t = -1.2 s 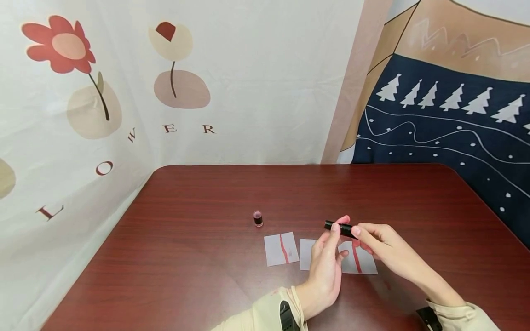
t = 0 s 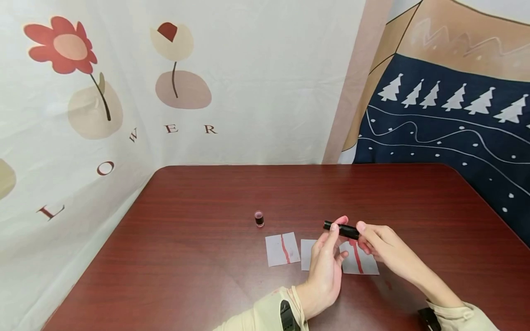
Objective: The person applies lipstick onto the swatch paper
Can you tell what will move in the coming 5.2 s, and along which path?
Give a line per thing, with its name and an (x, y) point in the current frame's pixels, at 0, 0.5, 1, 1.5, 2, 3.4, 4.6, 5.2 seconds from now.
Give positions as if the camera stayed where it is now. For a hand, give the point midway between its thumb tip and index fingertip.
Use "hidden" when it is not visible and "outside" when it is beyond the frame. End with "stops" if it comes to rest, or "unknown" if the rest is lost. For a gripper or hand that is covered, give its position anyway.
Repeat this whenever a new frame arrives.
left hand: (335, 221) (334, 223) (334, 223) (333, 225) (331, 225) (329, 227) (247, 219) (256, 223)
right hand: (353, 239) (347, 241) (350, 241) (343, 245) (347, 247) (343, 247) (343, 242) (343, 242)

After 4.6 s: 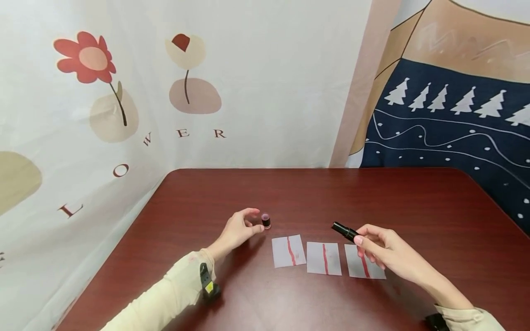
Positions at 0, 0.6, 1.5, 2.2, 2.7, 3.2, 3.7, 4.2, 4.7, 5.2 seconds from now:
black and clear lipstick cap: (266, 222) (266, 221) (263, 217) (272, 215) (284, 219) (297, 227) (306, 230) (310, 231) (313, 233) (314, 235)
left hand: (254, 220) (262, 224) (257, 220) (265, 219) (277, 223) (291, 231) (299, 233) (304, 234) (307, 236) (307, 238)

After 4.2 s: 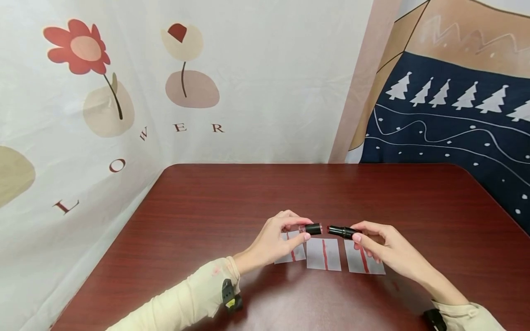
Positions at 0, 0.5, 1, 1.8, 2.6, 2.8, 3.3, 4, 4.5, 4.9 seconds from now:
black and clear lipstick cap: (311, 229) (315, 231) (315, 232) (318, 235) (320, 238) (320, 240) (323, 240) stops
left hand: (304, 231) (307, 233) (308, 235) (310, 237) (313, 240) (313, 240) (316, 242) stops

